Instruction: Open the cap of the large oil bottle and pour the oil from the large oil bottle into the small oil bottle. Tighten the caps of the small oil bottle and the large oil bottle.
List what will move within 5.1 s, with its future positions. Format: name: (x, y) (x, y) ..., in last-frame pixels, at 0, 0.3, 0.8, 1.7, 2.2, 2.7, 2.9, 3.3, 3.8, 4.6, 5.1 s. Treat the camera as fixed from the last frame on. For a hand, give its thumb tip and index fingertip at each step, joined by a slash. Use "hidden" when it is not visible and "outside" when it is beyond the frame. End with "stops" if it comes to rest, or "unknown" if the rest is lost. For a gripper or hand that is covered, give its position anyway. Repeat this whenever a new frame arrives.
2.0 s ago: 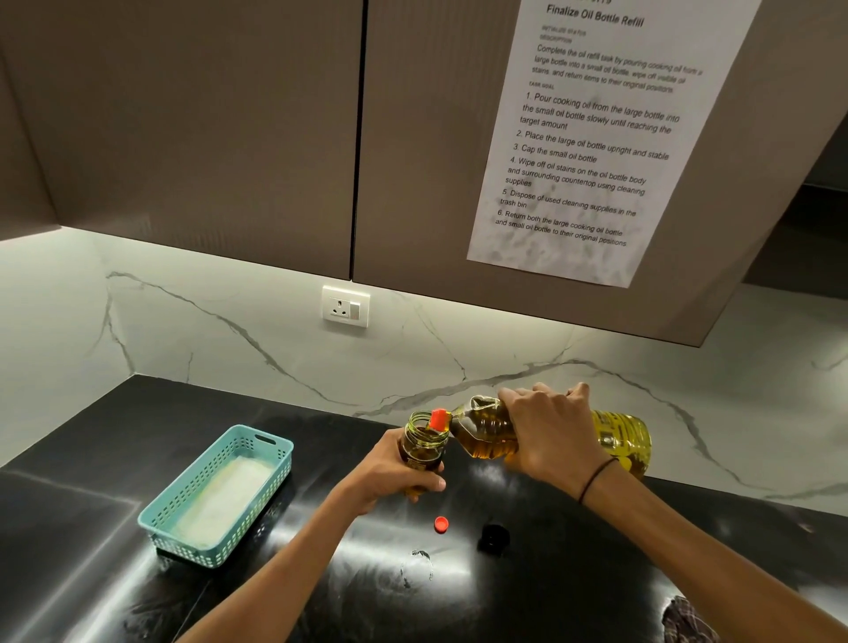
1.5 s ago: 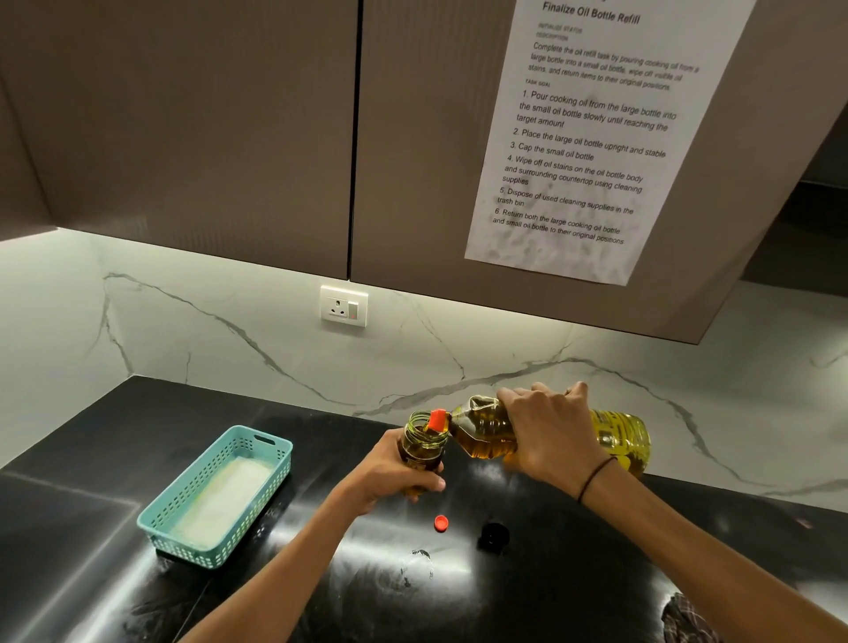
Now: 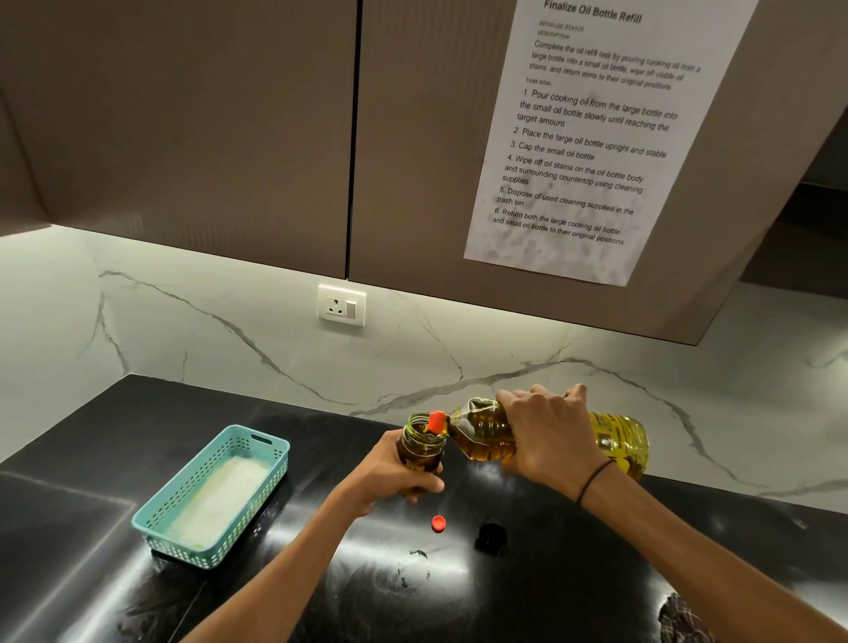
large plastic oil bottle: (545, 436) (543, 435) (543, 435) (541, 435) (519, 448) (510, 464) (512, 466) (503, 480) (421, 515) (424, 531) (423, 539)
small glass oil bottle: (420, 449) (420, 449) (420, 449) (419, 447) (414, 445) (415, 438) (414, 438) (404, 440) (365, 455) (380, 457) (392, 462)
left hand: (444, 484)/(438, 464) (444, 484)/(436, 464) (443, 482)/(436, 463) (441, 484)/(434, 463) (438, 482)/(431, 460) (442, 475)/(436, 450) (439, 477)/(434, 452) (430, 478)/(426, 454) (395, 491)/(392, 461) (408, 493)/(409, 463) (424, 495)/(417, 468)
right hand: (490, 446)/(506, 413) (490, 445)/(506, 413) (486, 446)/(505, 412) (487, 443)/(503, 412) (470, 465)/(493, 423) (471, 475)/(494, 438) (473, 478)/(498, 438) (468, 475)/(488, 447) (395, 514)/(421, 481) (425, 567)/(443, 519) (476, 525)/(489, 505)

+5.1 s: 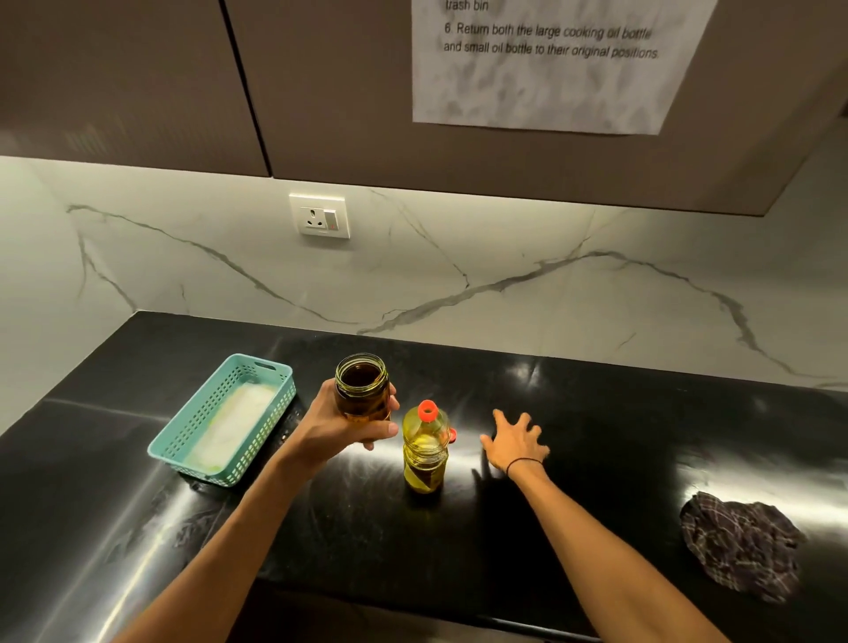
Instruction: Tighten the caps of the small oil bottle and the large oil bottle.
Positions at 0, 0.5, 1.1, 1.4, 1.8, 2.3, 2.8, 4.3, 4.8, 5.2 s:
small glass oil bottle: (362, 392) (363, 403) (398, 403) (419, 393) (411, 388) (406, 397) (406, 376) (421, 392) (434, 399) (442, 393)
black spray cap: (499, 449) (502, 447) (500, 338) (446, 326) (419, 352) (404, 362) (405, 342) (425, 354) (434, 364) (442, 358)
left hand: (399, 426)/(394, 395) (398, 436)/(394, 403) (429, 440)/(427, 408) (443, 435)/(443, 402) (435, 423)/(444, 389) (427, 436)/(437, 398) (429, 385)/(437, 372) (457, 431)/(449, 378) (448, 442)/(452, 402) (461, 437)/(454, 364)
right hand: (484, 438)/(499, 417) (499, 447)/(501, 446) (502, 344)/(500, 328) (441, 340)/(446, 314) (414, 373)/(416, 343) (399, 389)/(407, 366) (386, 380)/(389, 333) (391, 360)/(394, 318) (399, 391)/(394, 328) (413, 373)/(407, 351)

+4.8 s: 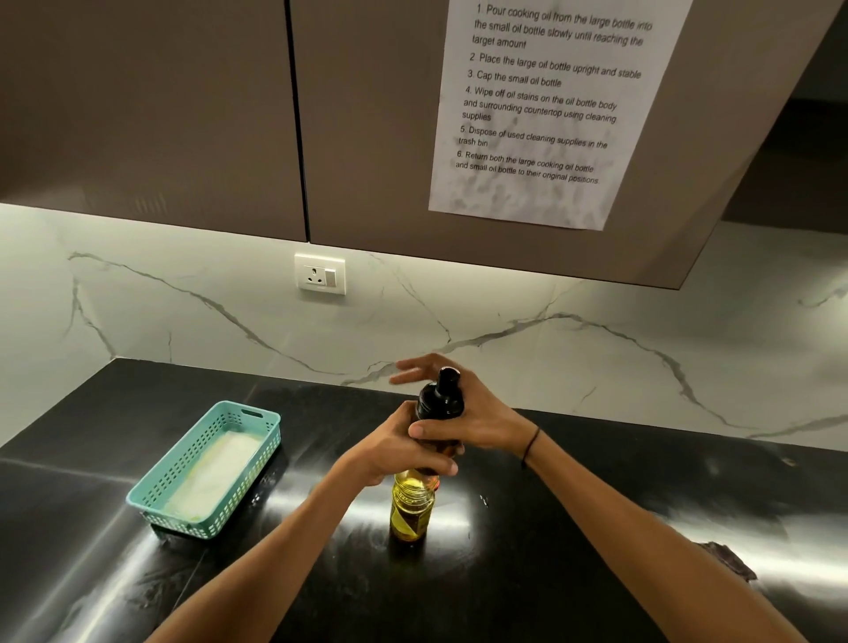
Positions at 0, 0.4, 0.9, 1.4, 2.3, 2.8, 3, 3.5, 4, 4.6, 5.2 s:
large plastic oil bottle: (412, 501) (412, 501) (412, 501) (412, 501) (412, 501) (412, 501) (412, 501) (411, 479) (412, 474) (407, 475) (398, 457)
small glass oil bottle: (436, 431) (440, 427) (452, 419) (502, 431) (487, 513) (483, 523) stops
black spray cap: (443, 395) (448, 391) (458, 389) (510, 404) (492, 494) (489, 506) stops
small red bottle cap: (436, 482) (436, 482) (436, 482) (436, 482) (436, 482) (436, 482) (436, 482) hidden hidden (434, 411) (415, 401)
left hand: (448, 470)/(449, 435) (458, 467)/(450, 403) (467, 451)/(469, 424) (508, 468)/(492, 420) (458, 502)/(479, 527) (459, 523)/(473, 542) (437, 549)/(441, 553) (424, 515)/(399, 470) (429, 494)/(410, 463) (424, 491)/(412, 455) (431, 461)/(413, 419)
right hand: (410, 420)/(405, 367) (420, 406)/(416, 387) (430, 427)/(452, 381) (482, 432)/(510, 397) (471, 513)/(495, 491) (468, 528)/(495, 496) (479, 544)/(517, 510) (440, 461)/(432, 444) (428, 480)/(433, 469) (429, 417)/(441, 413) (414, 407)/(413, 395)

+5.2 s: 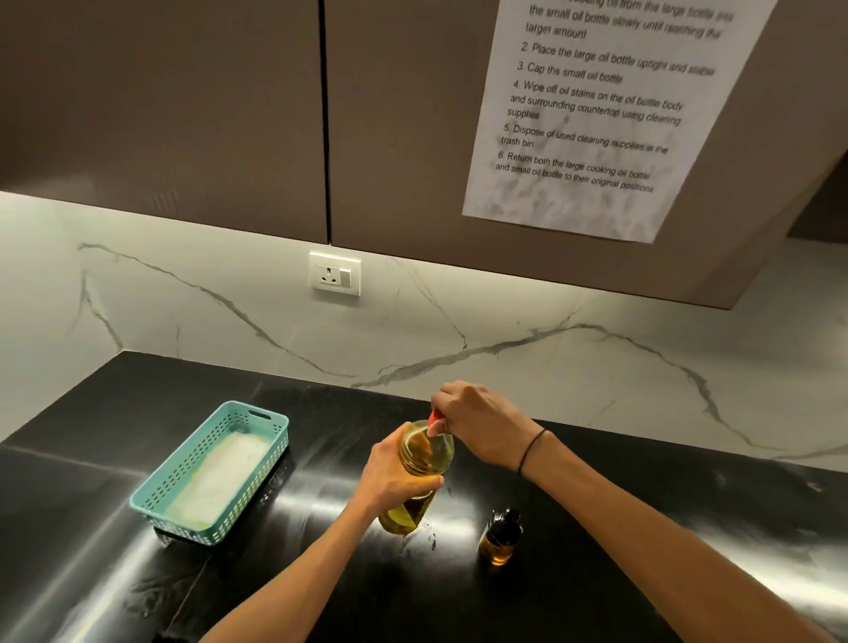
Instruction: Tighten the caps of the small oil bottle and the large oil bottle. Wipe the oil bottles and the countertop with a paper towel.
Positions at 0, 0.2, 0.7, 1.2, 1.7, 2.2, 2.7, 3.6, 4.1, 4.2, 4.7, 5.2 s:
large plastic oil bottle: (415, 475) (416, 485) (425, 492) (427, 495) (424, 501) (424, 501) (417, 496) stops
small red bottle cap: (436, 416) (437, 424) (438, 444) hidden hidden hidden (433, 463) stops
left hand: (449, 479)/(431, 432) (446, 489)/(429, 447) (455, 500)/(443, 457) (458, 502)/(439, 461) (452, 512)/(433, 474) (439, 531)/(424, 476) (274, 480)/(270, 465) (160, 491)/(157, 479) (152, 496)/(149, 483) (153, 494)/(150, 482) (166, 489)/(168, 472) (192, 487)/(194, 466)
right hand: (434, 422)/(433, 408) (419, 433)/(428, 425) (425, 446)/(455, 435) (419, 435)/(453, 461) (424, 443)/(445, 472) (410, 426)/(444, 441) (305, 433)/(324, 415) (208, 490)/(225, 460) (212, 475)/(209, 470) (214, 473)/(210, 469) (221, 475)/(218, 472) (226, 474)/(219, 476)

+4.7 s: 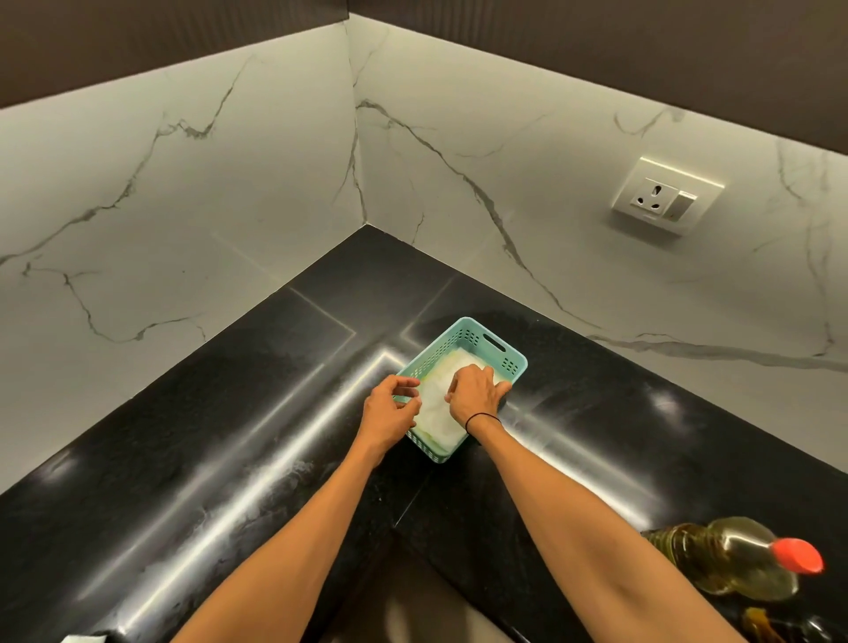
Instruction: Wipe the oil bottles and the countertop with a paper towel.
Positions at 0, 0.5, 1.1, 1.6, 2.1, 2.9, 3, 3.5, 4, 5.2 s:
large plastic oil bottle: (722, 557) (722, 557) (722, 557) (722, 557) (722, 557) (722, 557) (722, 557) (722, 557) (722, 557) (740, 588)
white paper towel: hidden hidden (445, 394) (442, 401) (465, 387) (530, 376) (548, 378) (742, 526) (765, 565) (816, 561)
left hand: (414, 402)/(417, 384) (428, 400)/(428, 376) (436, 384)/(429, 393) (418, 378)/(428, 393) (441, 392)/(447, 387) (515, 357)/(525, 358) (538, 363)/(547, 372) (725, 494)/(712, 511) (718, 509)/(711, 519) (776, 631)/(778, 586)
right hand: (455, 400)/(453, 396) (460, 401)/(454, 401) (445, 393)/(451, 383) (434, 395)/(436, 397) (481, 362)/(474, 365) (557, 330)/(551, 337) (574, 325)/(563, 335) (812, 480)/(834, 479) (820, 542)/(837, 519) (772, 544)/(775, 537)

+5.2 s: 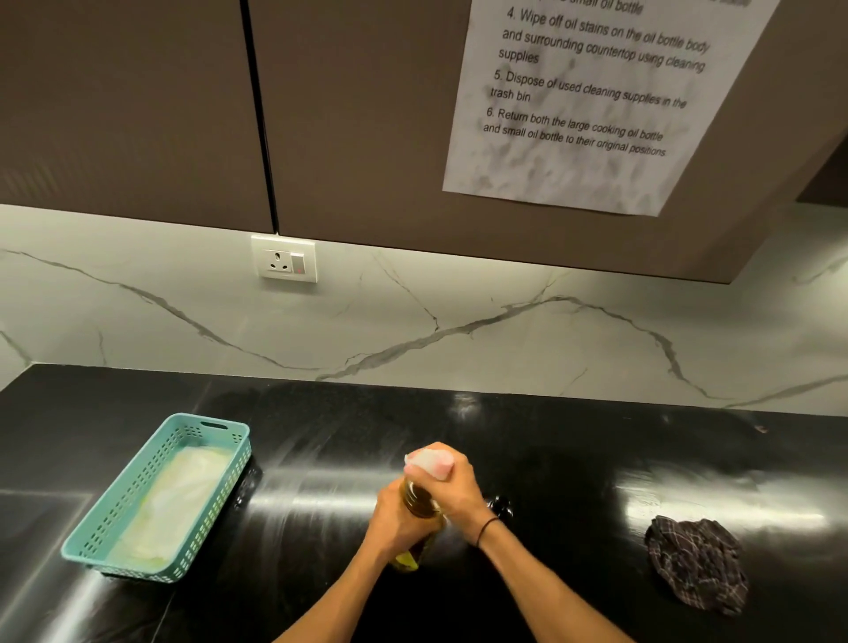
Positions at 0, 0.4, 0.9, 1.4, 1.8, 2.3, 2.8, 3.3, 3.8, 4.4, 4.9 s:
large plastic oil bottle: (416, 512) (412, 499) (420, 475) (450, 506) (449, 484) (440, 470) (468, 428) (480, 383) (493, 417) (497, 405) (503, 387)
small red bottle cap: hidden hidden (428, 406) (451, 414) (470, 403) (459, 384) (501, 332) (505, 286) (499, 263) (525, 255) (521, 234)
white paper towel: (431, 463) (425, 450) (454, 440) (485, 455) (487, 431) (465, 455) (501, 365) (521, 362) hidden hidden hidden
left hand: (444, 526)/(436, 494) (440, 509)/(430, 468) (472, 468)/(439, 433) (481, 531)/(449, 441) (485, 488)/(472, 447) (447, 439)/(443, 442) (476, 509)/(445, 430) (460, 445)/(464, 461) (493, 529)/(495, 458) (504, 537)/(479, 446) (507, 512)/(485, 450)
right hand: (404, 469)/(411, 462) (408, 449)/(406, 435) (502, 487)/(457, 415) (474, 409)/(451, 410) (495, 421)/(465, 408) (439, 476)/(452, 421) (436, 376)/(485, 340) (459, 349)/(530, 313) (487, 374)/(447, 319) (461, 384)/(473, 346) (476, 378)/(466, 325)

